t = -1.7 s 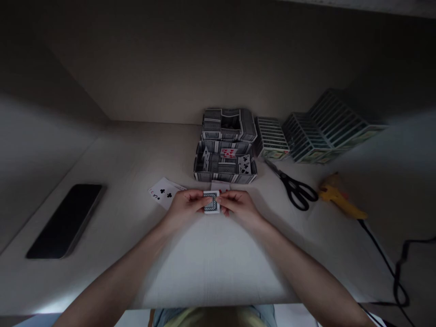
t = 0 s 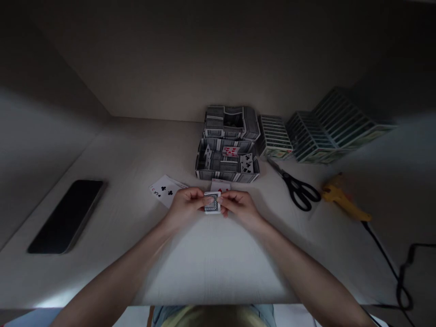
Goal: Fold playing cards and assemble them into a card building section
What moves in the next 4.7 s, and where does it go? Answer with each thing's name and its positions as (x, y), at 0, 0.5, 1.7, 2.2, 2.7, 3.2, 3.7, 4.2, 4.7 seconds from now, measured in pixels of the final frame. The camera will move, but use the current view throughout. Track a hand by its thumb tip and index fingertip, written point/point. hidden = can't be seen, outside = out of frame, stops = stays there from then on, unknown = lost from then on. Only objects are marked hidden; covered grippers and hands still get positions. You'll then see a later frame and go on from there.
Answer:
playing card (patterned back, folded): (213, 203) (212, 206) (212, 205) (216, 202) (218, 200) (219, 199) (219, 194) (219, 198) (220, 204)
left hand: (214, 199)/(204, 204) (215, 199)/(204, 205) (210, 193)/(209, 205) (212, 196)/(211, 207) (215, 200)/(211, 216) (214, 200)/(209, 214) (216, 199)/(216, 214) (214, 200)/(214, 209) (219, 204)/(215, 215)

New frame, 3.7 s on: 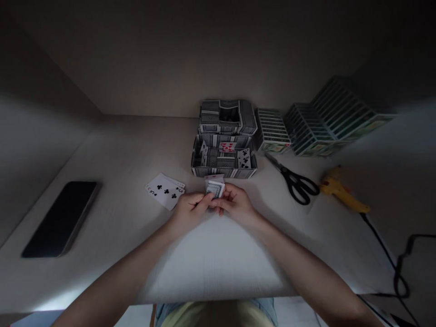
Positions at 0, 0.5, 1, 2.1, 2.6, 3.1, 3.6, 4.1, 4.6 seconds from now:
playing card (patterned back, folded): (215, 191) (216, 195) (217, 201) (214, 211) (211, 203) (212, 202) (229, 184) (225, 180) (224, 182)
hearts playing card: (215, 178) (215, 178) (215, 178) (215, 178) (215, 178) (215, 178) (215, 178) (218, 194) (224, 190)
left hand: (212, 197)/(214, 211) (211, 198)/(211, 206) (216, 201)/(213, 212) (209, 197)/(203, 207) (204, 192)/(199, 204) (205, 190)/(202, 204) (211, 196)/(204, 178) (205, 192)/(212, 188) (211, 197)/(209, 186)
right hand: (211, 202)/(215, 197) (215, 198)/(216, 200) (217, 193)/(216, 197) (213, 205)/(223, 213) (216, 198)/(223, 209) (214, 200)/(218, 211) (239, 178)/(241, 196) (234, 174)/(236, 189) (236, 171)/(239, 190)

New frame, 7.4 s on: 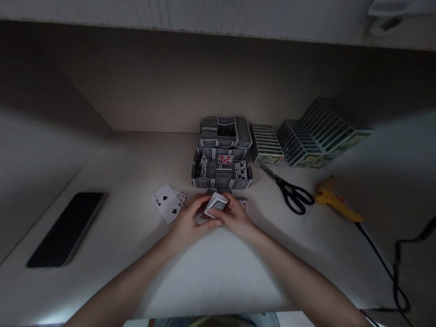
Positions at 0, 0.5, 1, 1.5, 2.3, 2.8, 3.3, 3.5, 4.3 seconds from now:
clubs playing card: (216, 204) (209, 200) (207, 203) (209, 204) (210, 206) stops
left hand: (218, 219)/(213, 198) (210, 209)/(209, 195) (210, 212)/(212, 193) (207, 206)/(208, 191) (207, 202)/(207, 201) (207, 203)/(207, 201) (205, 201)/(206, 200) (204, 201)/(205, 201) (206, 202)/(207, 205)
right hand: (209, 212)/(216, 205) (218, 202)/(209, 205) (215, 204)/(214, 195) (214, 203)/(216, 200) (212, 205)/(217, 204) (212, 204)/(217, 205) (209, 216)/(213, 201) (209, 211)/(214, 202) (212, 205)/(215, 204)

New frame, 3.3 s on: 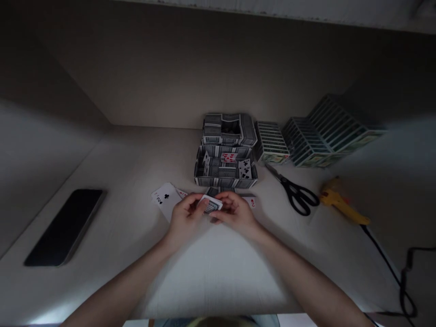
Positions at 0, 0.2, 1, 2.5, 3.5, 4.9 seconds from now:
left hand: (208, 201)/(209, 199) (207, 201)/(208, 200) (209, 202)/(209, 205) (213, 205)/(215, 212) (214, 205)/(216, 211) (214, 206)/(214, 216)
right hand: (212, 216)/(216, 200) (212, 211)/(217, 201) (215, 205)/(217, 203) (217, 206)/(222, 208) (218, 206)/(221, 212) (219, 207)/(223, 214)

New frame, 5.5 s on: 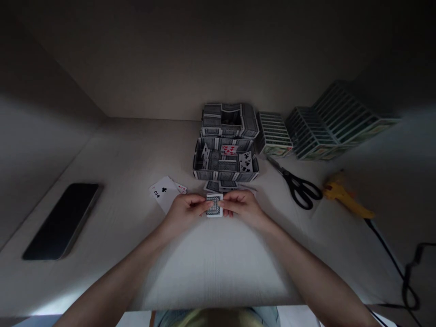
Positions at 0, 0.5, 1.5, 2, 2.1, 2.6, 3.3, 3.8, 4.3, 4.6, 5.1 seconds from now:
left hand: (214, 202)/(207, 214) (214, 205)/(206, 214) (211, 201)/(211, 213) (214, 202)/(207, 218) (215, 203)/(209, 219) (214, 201)/(207, 219) (213, 201)/(209, 206) (212, 206)/(205, 205) (212, 205)/(206, 205) (212, 203)/(209, 205) (209, 196)/(209, 195)

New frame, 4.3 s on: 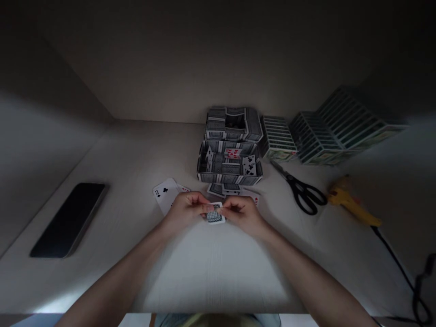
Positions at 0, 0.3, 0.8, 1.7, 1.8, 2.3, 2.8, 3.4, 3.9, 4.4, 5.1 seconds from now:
clubs playing card: (215, 213) (216, 215) (212, 211) (217, 210) (217, 210) (217, 216) (218, 218) (217, 226) (223, 207) (223, 209) (231, 193)
left hand: (215, 208)/(210, 208) (216, 206)/(212, 208) (213, 199)/(213, 197) (219, 208)/(214, 203) (221, 211)/(211, 211) (217, 213)/(209, 218) (216, 213)/(208, 223) (217, 209)/(205, 231) (219, 212)/(212, 227) (217, 210)/(209, 231) unknown
right hand: (218, 210)/(224, 216) (218, 211)/(227, 216) (214, 209)/(221, 212) (218, 204)/(220, 209) (218, 204)/(221, 210) (218, 206)/(223, 213) (216, 210)/(222, 214) (217, 213)/(224, 217) (227, 198)/(232, 205) (225, 201)/(230, 206) (241, 185)/(238, 204)

